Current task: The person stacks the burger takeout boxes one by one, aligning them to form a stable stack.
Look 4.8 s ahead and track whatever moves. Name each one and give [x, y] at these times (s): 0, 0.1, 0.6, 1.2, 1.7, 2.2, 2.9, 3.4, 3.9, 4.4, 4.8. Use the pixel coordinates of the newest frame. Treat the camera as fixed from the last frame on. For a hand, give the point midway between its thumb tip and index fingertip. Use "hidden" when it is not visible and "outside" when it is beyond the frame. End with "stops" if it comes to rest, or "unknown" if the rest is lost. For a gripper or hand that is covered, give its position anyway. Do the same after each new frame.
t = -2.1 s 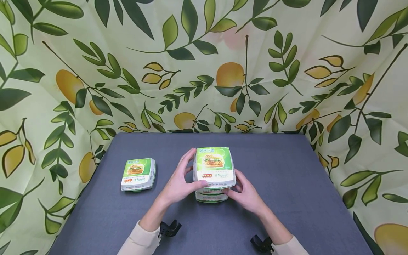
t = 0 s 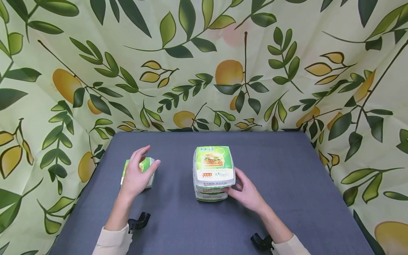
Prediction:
green and white burger box: [140, 173] [140, 173] [140, 173] [140, 173] [139, 172] [138, 173] [140, 172] [142, 168] [147, 163] [152, 158] [155, 157]
left hand: [155, 155] [152, 155] [139, 161] [129, 168] [129, 173] [129, 177] [131, 177] [134, 172] [139, 167] [143, 163] [146, 161]

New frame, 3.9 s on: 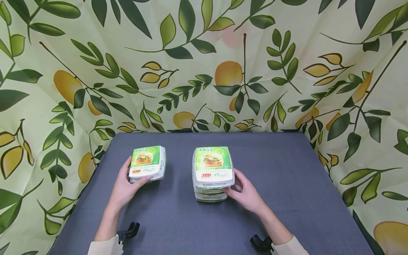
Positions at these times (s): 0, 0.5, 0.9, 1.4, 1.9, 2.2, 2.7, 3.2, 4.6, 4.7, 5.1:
green and white burger box: [147, 163] [152, 158] [155, 157] [161, 152] [166, 149] [169, 149] [177, 149] [183, 149] [195, 154] stops
left hand: [139, 167] [143, 163] [146, 161] [151, 157] [157, 154] [160, 154] [167, 153] [174, 153] [188, 157] stops
right hand: [226, 180] [226, 180] [226, 180] [226, 180] [227, 180] [227, 179] [230, 178] [236, 176] [230, 168] stops

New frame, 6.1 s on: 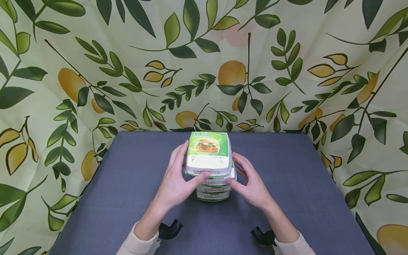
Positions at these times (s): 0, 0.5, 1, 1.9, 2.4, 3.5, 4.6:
green and white burger box: [208, 153] [212, 154] [215, 153] [216, 154] [216, 155] stops
left hand: [199, 158] [199, 156] [202, 155] [204, 157] [203, 157] [205, 159] [209, 163]

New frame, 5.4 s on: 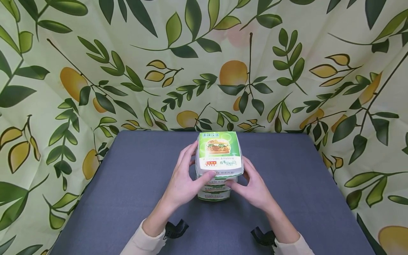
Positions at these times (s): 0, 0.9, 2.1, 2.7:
right hand: [231, 171] [229, 168] [235, 168] [237, 163]

